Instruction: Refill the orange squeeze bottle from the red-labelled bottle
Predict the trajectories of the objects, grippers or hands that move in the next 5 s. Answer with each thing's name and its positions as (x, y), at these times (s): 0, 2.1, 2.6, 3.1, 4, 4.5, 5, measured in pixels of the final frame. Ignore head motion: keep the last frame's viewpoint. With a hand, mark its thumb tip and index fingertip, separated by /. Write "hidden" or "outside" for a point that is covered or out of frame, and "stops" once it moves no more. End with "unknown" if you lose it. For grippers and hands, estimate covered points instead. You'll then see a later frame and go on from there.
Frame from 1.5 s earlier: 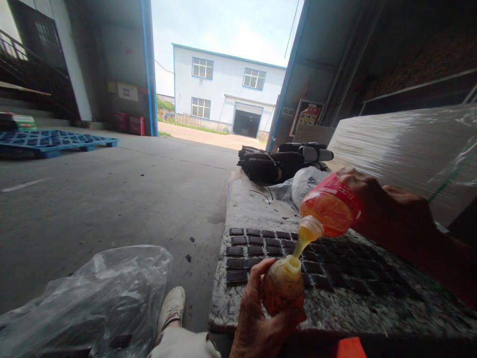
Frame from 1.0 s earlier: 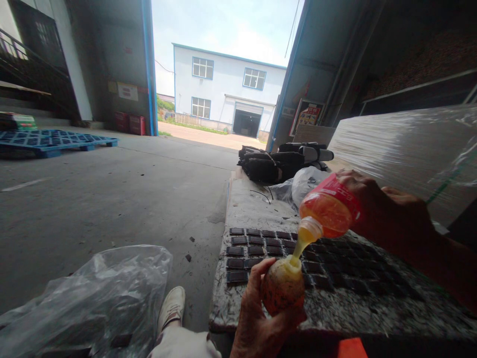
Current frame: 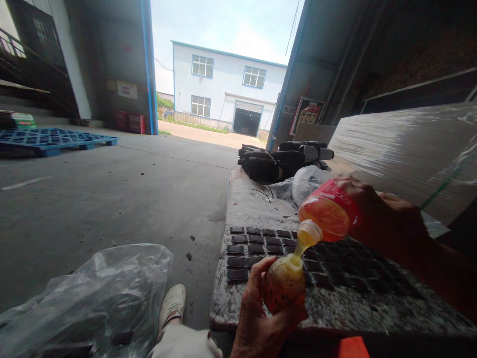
red-labelled bottle: (328, 212) (323, 221) (323, 221) (324, 220) stops
right hand: (340, 207)/(341, 188) (331, 217)/(333, 197) (331, 217)/(334, 196) (334, 216)/(335, 196) (336, 213)/(338, 192) stops

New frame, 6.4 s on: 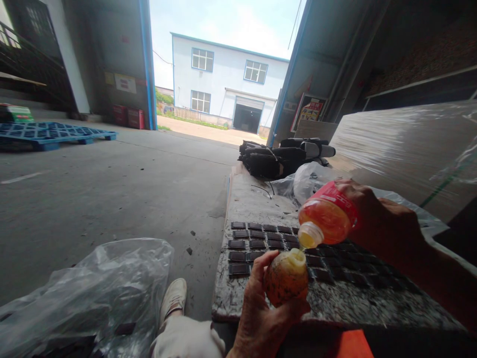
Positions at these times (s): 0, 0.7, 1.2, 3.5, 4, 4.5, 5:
right hand: (337, 210)/(340, 188) (337, 211)/(339, 189) (337, 211)/(340, 188) (339, 211)/(339, 191) (335, 215)/(337, 194) (337, 219)/(335, 188) (336, 220)/(332, 189)

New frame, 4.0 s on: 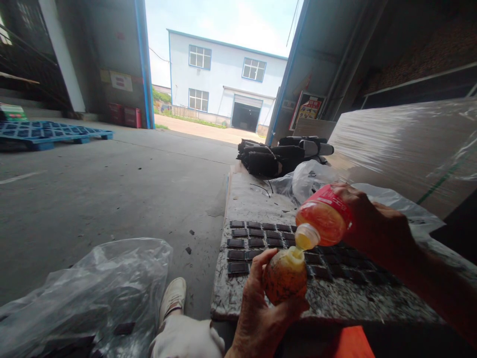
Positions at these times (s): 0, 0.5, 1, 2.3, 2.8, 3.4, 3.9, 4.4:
red-labelled bottle: (324, 217) (324, 218) (323, 219) (319, 226) (319, 228) (319, 230) (316, 230) (315, 231)
left hand: (305, 305)/(277, 255) (303, 304)/(277, 254) (303, 303)/(276, 254) (303, 303)/(277, 254) (303, 302)/(276, 254) (306, 301)/(276, 254) (303, 295)/(275, 252) (303, 297)/(275, 252)
right hand: (333, 213)/(335, 191) (335, 216)/(333, 186) (334, 217)/(331, 186) (320, 229)/(326, 199) (314, 233)/(326, 207) (320, 235)/(324, 203) (314, 238)/(320, 207) (311, 237)/(323, 211)

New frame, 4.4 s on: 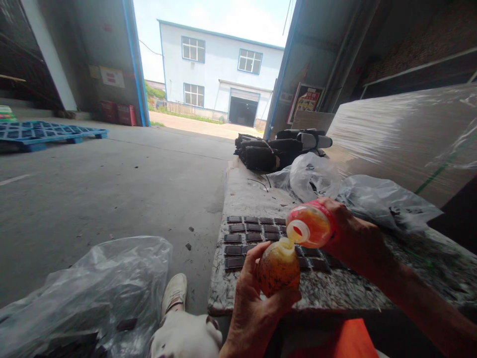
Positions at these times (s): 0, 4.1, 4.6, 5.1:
orange squeeze bottle: (279, 267) hidden hidden (269, 260)
red-labelled bottle: (312, 225) (268, 189) stops
green nozzle cap: hidden (430, 258) (360, 245) (302, 235)

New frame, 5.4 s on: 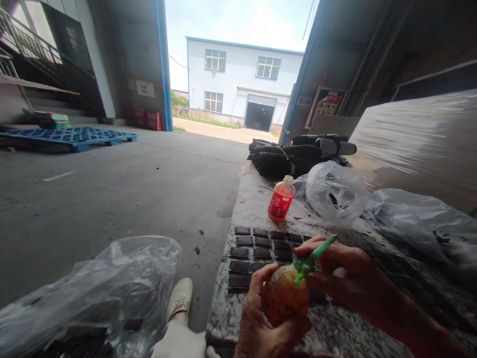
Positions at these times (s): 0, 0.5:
green nozzle cap: (312, 259) (327, 258)
left hand: (303, 321)/(279, 271) (307, 331)/(283, 273)
right hand: (307, 278)/(298, 262) (316, 277)/(304, 257)

